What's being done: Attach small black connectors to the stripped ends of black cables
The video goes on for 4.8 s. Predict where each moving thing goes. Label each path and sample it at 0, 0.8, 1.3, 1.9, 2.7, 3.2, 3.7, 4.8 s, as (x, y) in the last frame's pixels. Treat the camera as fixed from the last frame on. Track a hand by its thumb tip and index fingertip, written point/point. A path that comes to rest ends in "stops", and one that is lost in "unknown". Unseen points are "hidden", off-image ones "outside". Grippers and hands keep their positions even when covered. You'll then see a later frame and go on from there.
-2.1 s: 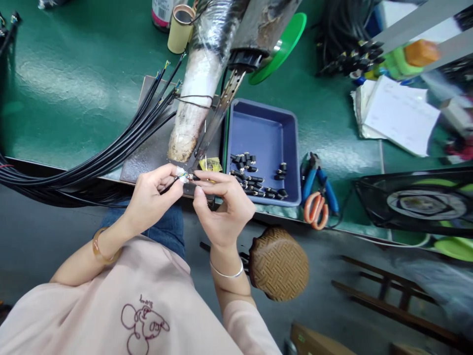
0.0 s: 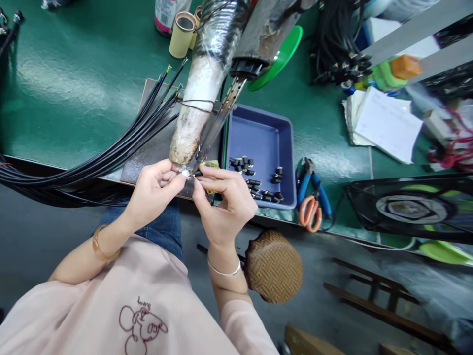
black cable with stripped end: (169, 178) (169, 177) (167, 195) (164, 203) (167, 186) (169, 184) (169, 188) (167, 193)
small black connector: (197, 174) (197, 174) (198, 185) (197, 195) (195, 178) (197, 174) (196, 179) (195, 183)
thin silver solder wire: (198, 155) (199, 153) (223, 155) (206, 162) (211, 156) (209, 157) stops
left hand: (195, 176)/(182, 182) (196, 176)/(180, 184) (186, 190)/(184, 196) (183, 200)/(181, 210) (185, 182)/(180, 196) (186, 177)/(182, 190) (185, 182)/(181, 194) (182, 189)/(181, 190)
right hand: (196, 180)/(197, 189) (195, 185)/(195, 192) (223, 191)/(221, 186) (195, 195)/(192, 195) (194, 189)/(194, 199) (197, 183)/(194, 192) (198, 185)/(197, 194) (196, 188)/(196, 195)

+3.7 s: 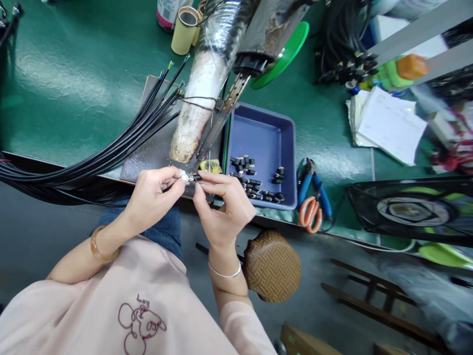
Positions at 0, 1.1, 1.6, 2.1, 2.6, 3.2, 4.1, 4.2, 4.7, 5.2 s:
black cable with stripped end: (169, 186) (166, 192) (163, 192) (161, 191) (162, 195) stops
small black connector: (197, 177) (195, 182) (195, 183) (190, 188) (189, 193) (191, 188) (196, 188) (196, 187) (196, 193) (196, 193)
thin silver solder wire: (209, 156) (206, 157) (208, 158) (208, 164) (206, 168) (212, 164) (221, 166) (219, 166) (212, 164) (218, 170)
left hand: (185, 181)/(180, 193) (182, 188)/(181, 189) (183, 188)/(178, 197) (187, 189)/(180, 198) (186, 199)/(178, 202) (181, 196)/(178, 197) stops
right hand: (198, 184)/(197, 193) (196, 187)/(196, 194) (198, 187)/(197, 194) (190, 201)/(188, 207) (190, 205)/(189, 211) (188, 208)/(187, 214) (219, 196)/(214, 193) (204, 195)/(199, 194) (192, 194)/(191, 197) (194, 202)/(186, 192)

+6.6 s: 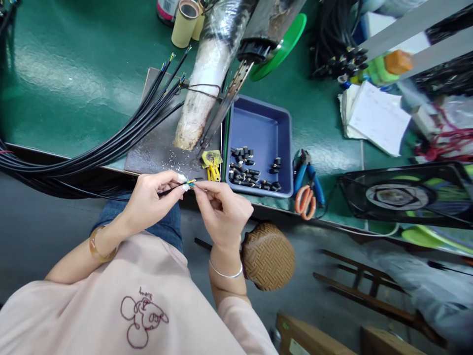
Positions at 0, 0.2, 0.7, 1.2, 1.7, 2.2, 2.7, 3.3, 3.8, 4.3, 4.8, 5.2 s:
black cable with stripped end: (166, 191) (165, 190) (169, 192) (167, 190) (166, 190) (167, 188) (169, 188) (169, 179) (169, 176) (170, 174) (171, 172) (172, 171)
small black connector: (199, 183) (200, 181) (201, 186) (198, 186) (195, 187) (196, 186) (198, 184) (198, 171) (197, 168) (198, 165) stops
thin silver solder wire: (221, 158) (212, 151) (213, 153) (208, 154) (207, 155) (208, 155) (211, 153) (212, 154) (214, 147) stops
left hand: (186, 189)/(185, 191) (184, 186)/(184, 191) (189, 192)/(188, 198) (188, 192)/(186, 198) (183, 192)/(180, 200) (183, 191)/(179, 197) (186, 191)/(189, 195) (190, 178)/(183, 185) (189, 172)/(183, 179) (189, 172)/(186, 177) (194, 168)/(187, 173) (195, 167)/(188, 173)
right hand: (194, 188)/(191, 189) (194, 185)/(193, 190) (200, 181)/(192, 188) (198, 184)/(190, 186) (196, 184)/(188, 186) (195, 186)/(189, 185) (199, 183)/(191, 182) (218, 180)/(223, 173) (197, 179)/(198, 187) (199, 175)/(200, 183) (200, 174)/(202, 181) (201, 172)/(203, 179)

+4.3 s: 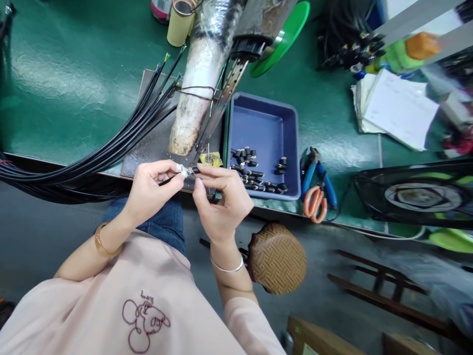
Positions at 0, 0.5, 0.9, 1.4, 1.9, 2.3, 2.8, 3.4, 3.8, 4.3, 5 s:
small black connector: (195, 170) (196, 169) (197, 167) (196, 168) (196, 170) (197, 166) (198, 166) (195, 172) (194, 172) (196, 167) (201, 178)
thin silver solder wire: (209, 150) (209, 151) (209, 151) (208, 150) (206, 151) (201, 147) (201, 144) (205, 150) (200, 150) (195, 152) (209, 156)
left hand: (186, 178)/(182, 183) (190, 173)/(183, 179) (191, 173)/(185, 178) (188, 174)/(180, 178) (187, 177)/(182, 185) (188, 173)/(183, 181) (188, 171)/(184, 179) (184, 178)/(181, 184) (186, 177)/(179, 188) (186, 173)/(180, 184) (185, 181)/(189, 189)
right hand: (197, 180)/(197, 189) (197, 179)/(200, 187) (199, 177)/(200, 185) (195, 181)/(198, 192) (196, 178)/(197, 185) (195, 176)/(196, 182) (195, 176)/(197, 182) (196, 182)/(196, 191) (194, 180)/(193, 186) (194, 172)/(194, 179) (222, 183)/(222, 184)

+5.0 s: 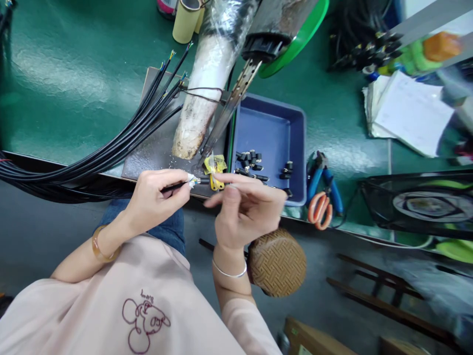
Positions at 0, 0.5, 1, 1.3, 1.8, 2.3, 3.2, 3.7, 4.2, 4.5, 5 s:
black cable with stripped end: (171, 187) (161, 193) (162, 193) (169, 186) (169, 181) stops
small black connector: (204, 181) (199, 187) (199, 183) (201, 179) (202, 171) (202, 174) (203, 169) (201, 176) (203, 169) stops
thin silver solder wire: (214, 160) (214, 158) (228, 164) (214, 154) (212, 155) (205, 147) stops
left hand: (188, 184)/(192, 193) (183, 195)/(183, 199) (182, 190)/(185, 197) (185, 185)/(186, 191) (186, 178)/(187, 185) (187, 176)/(191, 178) (188, 176)/(191, 179) (185, 179)/(183, 186) (187, 176)/(188, 180) stops
right hand: (227, 189)/(226, 189) (197, 187)/(194, 189) (261, 208)/(284, 199) (201, 189)/(201, 195) (201, 182)/(202, 192) (200, 178)/(200, 186) (199, 176)/(199, 181) (197, 181)/(198, 191) stops

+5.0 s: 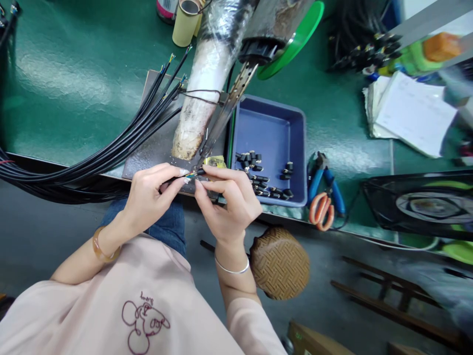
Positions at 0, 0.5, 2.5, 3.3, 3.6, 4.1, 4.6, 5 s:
black cable with stripped end: (169, 180) (168, 181) (167, 189) (170, 180) (169, 182) (173, 197) (158, 199) (164, 204)
small black connector: (201, 173) (200, 168) (198, 182) (202, 169) (199, 172) (207, 193) (200, 199) (197, 192)
thin silver solder wire: (205, 147) (198, 151) (230, 171) (206, 144) (212, 157) (213, 160) (215, 164) (212, 166)
left hand: (185, 178)/(189, 182) (185, 175)/(190, 176) (186, 188)/(184, 196) (187, 177)/(186, 187) (184, 181)/(182, 190) (191, 198)/(192, 200) (185, 201)/(180, 209) (181, 198)/(184, 204)
right hand: (197, 180)/(198, 190) (197, 175)/(197, 182) (224, 203)/(225, 196) (200, 183)/(202, 188) (201, 186)/(202, 191) (205, 187)/(206, 203) (206, 200)/(203, 194) (190, 197)/(188, 204)

